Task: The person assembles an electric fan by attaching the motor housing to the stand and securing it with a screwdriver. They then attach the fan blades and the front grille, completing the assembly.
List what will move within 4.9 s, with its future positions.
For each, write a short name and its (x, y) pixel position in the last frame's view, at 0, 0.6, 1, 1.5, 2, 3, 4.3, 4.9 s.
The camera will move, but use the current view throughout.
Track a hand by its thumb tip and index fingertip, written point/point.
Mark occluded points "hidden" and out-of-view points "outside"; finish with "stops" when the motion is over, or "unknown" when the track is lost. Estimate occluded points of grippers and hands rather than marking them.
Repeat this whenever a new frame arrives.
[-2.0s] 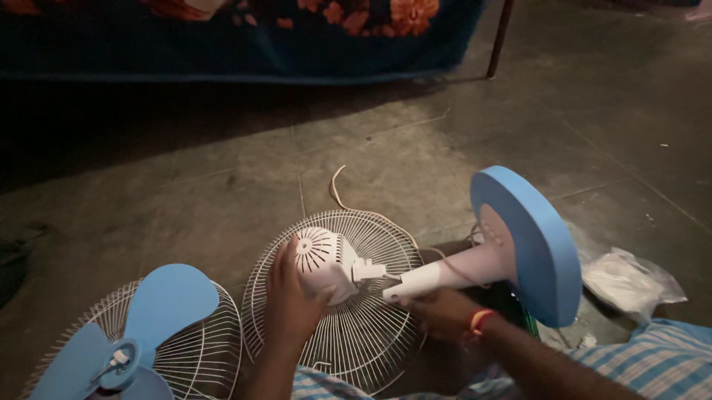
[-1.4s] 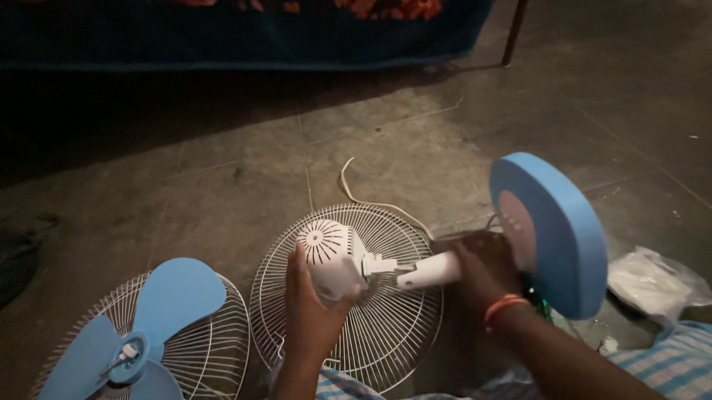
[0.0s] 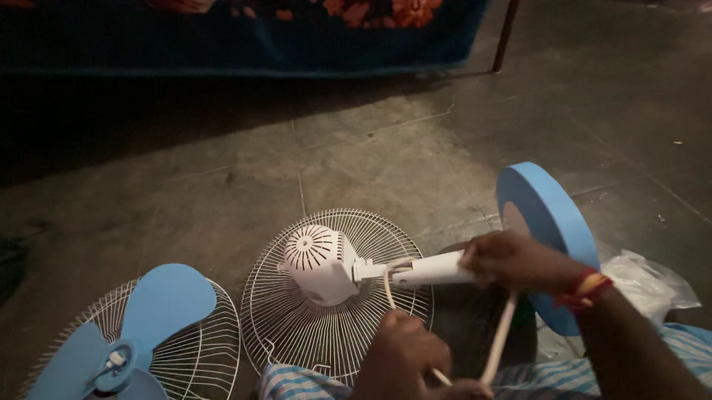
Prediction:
blue and white fan stand: (528, 244) (517, 256) stops
white power cord: (495, 350) (422, 328) (457, 361) (427, 362) (452, 357) (428, 293) (399, 178) (366, 323)
left hand: (476, 392)/(430, 383) (456, 343)/(421, 314) (441, 329)/(417, 308) (398, 357)/(387, 350) (421, 340)/(408, 312) (421, 267)/(416, 268) (403, 180)/(410, 187) (229, 333)/(281, 335)
right hand: (465, 268)/(459, 265) (397, 329)/(398, 330) (419, 356)/(403, 349) (420, 353)/(439, 351) (466, 321)/(472, 322) (439, 277)/(440, 276) (444, 273)/(448, 284) (400, 283)/(400, 255)

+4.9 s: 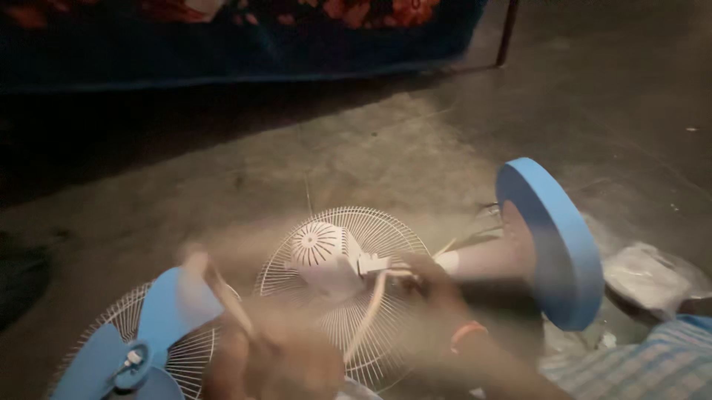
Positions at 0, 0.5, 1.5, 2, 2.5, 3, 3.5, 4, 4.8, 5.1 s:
blue and white fan stand: (527, 251) (527, 251) (527, 251) (527, 251) (527, 251) (518, 247) (523, 255) (520, 248) (511, 209) (524, 232)
white power cord: (367, 317) (409, 333) (397, 304) (396, 264) (365, 235) (366, 218) (397, 283) (398, 232) (333, 166) (355, 187)
left hand: (231, 326)/(280, 326) (363, 316)/(354, 304) (390, 359)/(387, 339) (353, 327)/(360, 315) (331, 311)/(335, 308) (360, 312)/(358, 311) (419, 280)/(405, 270) (388, 210)/(404, 218) (295, 151)/(288, 151) (346, 169)/(345, 172)
right hand: (401, 278)/(400, 250) (374, 327)/(378, 322) (398, 345)/(388, 317) (435, 257)/(428, 243) (455, 246)/(449, 239) (470, 221)/(463, 214) (429, 288)/(424, 284) (495, 212)/(538, 155) (536, 227)/(543, 202) (552, 237)/(572, 211)

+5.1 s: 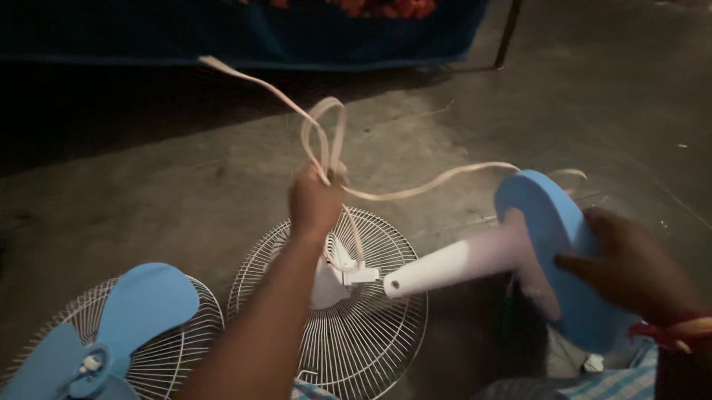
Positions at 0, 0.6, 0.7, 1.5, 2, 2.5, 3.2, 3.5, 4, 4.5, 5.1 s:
blue and white fan stand: (532, 253) (529, 261) (530, 258) (516, 250) (515, 243) (512, 244) (506, 255) (504, 250) (505, 251) (499, 251) (509, 251)
white motor housing with rear grille: (324, 280) (324, 280) (324, 280) (324, 280) (324, 280) (324, 280) (324, 280) (324, 280) (324, 280) (304, 280) (306, 275)
white power cord: (350, 191) (415, 200) (417, 179) (388, 199) stops
left hand: (342, 173)/(341, 175) (383, 198)/(389, 208) (378, 185)/(386, 189) (496, 307)/(491, 300) (450, 331)/(445, 328) (414, 379)/(412, 379) (337, 297)/(344, 295) (344, 289)/(359, 290) (351, 281)/(352, 295) (354, 285)/(351, 256) (349, 275)/(347, 266)
right hand: (564, 262)/(587, 234) (551, 255)/(574, 235) (550, 253)/(572, 224) (530, 227)/(557, 209) (528, 214)/(558, 190) (520, 212)/(558, 190) (405, 298)/(396, 248) (416, 276)/(399, 246) (409, 286)/(400, 268) (405, 292)/(402, 264) (412, 278)/(404, 250)

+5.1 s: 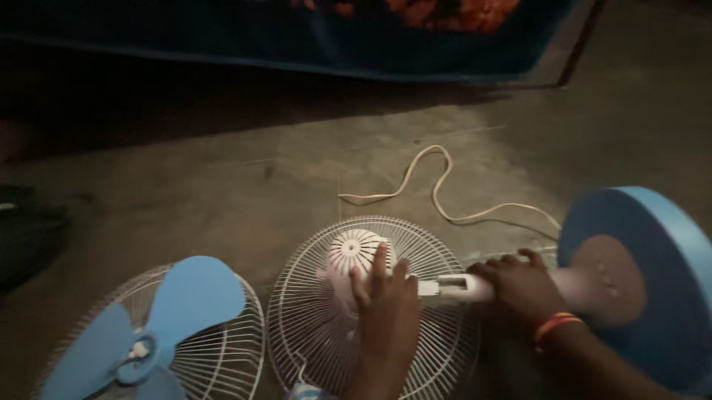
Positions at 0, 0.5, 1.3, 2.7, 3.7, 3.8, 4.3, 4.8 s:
blue and white fan stand: (599, 286) (587, 280) (585, 291) (589, 302) (576, 281) (578, 278) (569, 277) (572, 276)
left hand: (412, 292)/(410, 282) (415, 295)/(414, 284) (389, 261)/(327, 238) (399, 298)/(340, 250) (373, 263)/(349, 247) (373, 260)/(351, 244) (411, 288)/(414, 302) (421, 278)/(422, 281)
right hand: (475, 302)/(466, 269) (467, 312)/(458, 270) (460, 315)/(448, 268) (447, 315)/(437, 264) (471, 301)/(471, 272) (460, 300)/(465, 271) (437, 293)/(456, 269) (443, 297)/(457, 269)

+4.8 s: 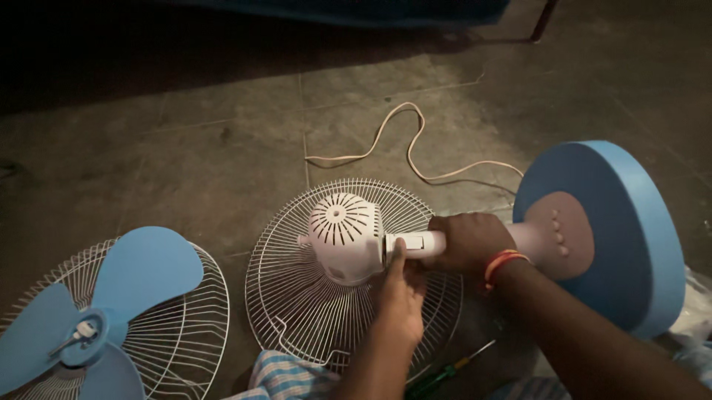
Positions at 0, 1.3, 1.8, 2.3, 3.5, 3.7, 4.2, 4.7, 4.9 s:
blue and white fan stand: (552, 239) (555, 257) (554, 256) (550, 253) (555, 246) (556, 248) (567, 236) (555, 248) (558, 249)
white motor housing with rear grille: (349, 251) (345, 254) (346, 254) (340, 255) (341, 256) (343, 257) (349, 257) (339, 261) (343, 258)
left hand: (400, 246)/(400, 250) (393, 247)/(397, 245) (394, 246)/(393, 244) (398, 244)/(403, 250) (375, 253)/(380, 244) (381, 238)/(383, 235) (391, 245)/(394, 240) stops
right hand: (422, 265)/(437, 237) (427, 276)/(427, 241) (439, 271)/(442, 241) (432, 271)/(437, 242) (441, 274)/(452, 239) (442, 273)/(454, 245) (449, 264)/(458, 236) (442, 278)/(454, 246) (434, 277)/(439, 230)

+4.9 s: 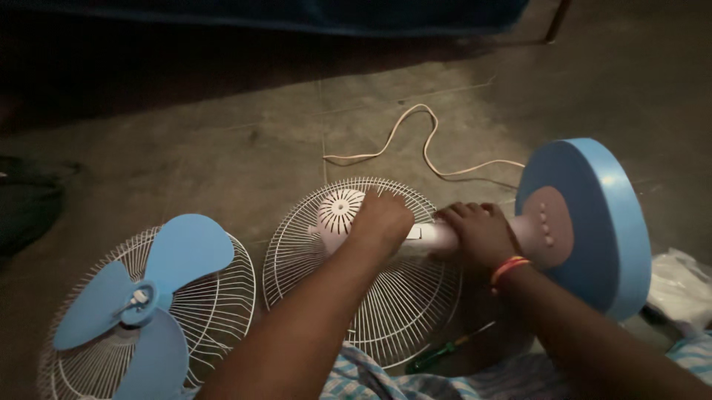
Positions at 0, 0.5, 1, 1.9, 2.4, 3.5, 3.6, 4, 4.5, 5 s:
blue and white fan stand: (541, 230) (541, 234) (561, 228) (546, 214) (557, 222) (550, 231) stops
green-handled screwdriver: (448, 348) (448, 348) (448, 348) (448, 348) (448, 348) (484, 335) (473, 327) (428, 284) (456, 272) (437, 282)
left hand: (395, 231)/(397, 227) (383, 239)/(388, 232) (381, 230)/(389, 233) (431, 269)/(431, 278) (427, 265)/(427, 269) (458, 347)/(457, 343) (464, 344)/(463, 329) (420, 275)/(419, 260) (405, 247)/(405, 242) (406, 235)/(407, 233)
right hand: (432, 257)/(437, 216) (425, 255)/(419, 217) (450, 267)/(441, 237) (455, 281)/(440, 253) (453, 276)/(444, 237) (463, 262)/(457, 235) (468, 252)/(464, 232) (427, 283)/(418, 277) (455, 273)/(443, 282) (439, 288)/(430, 298)

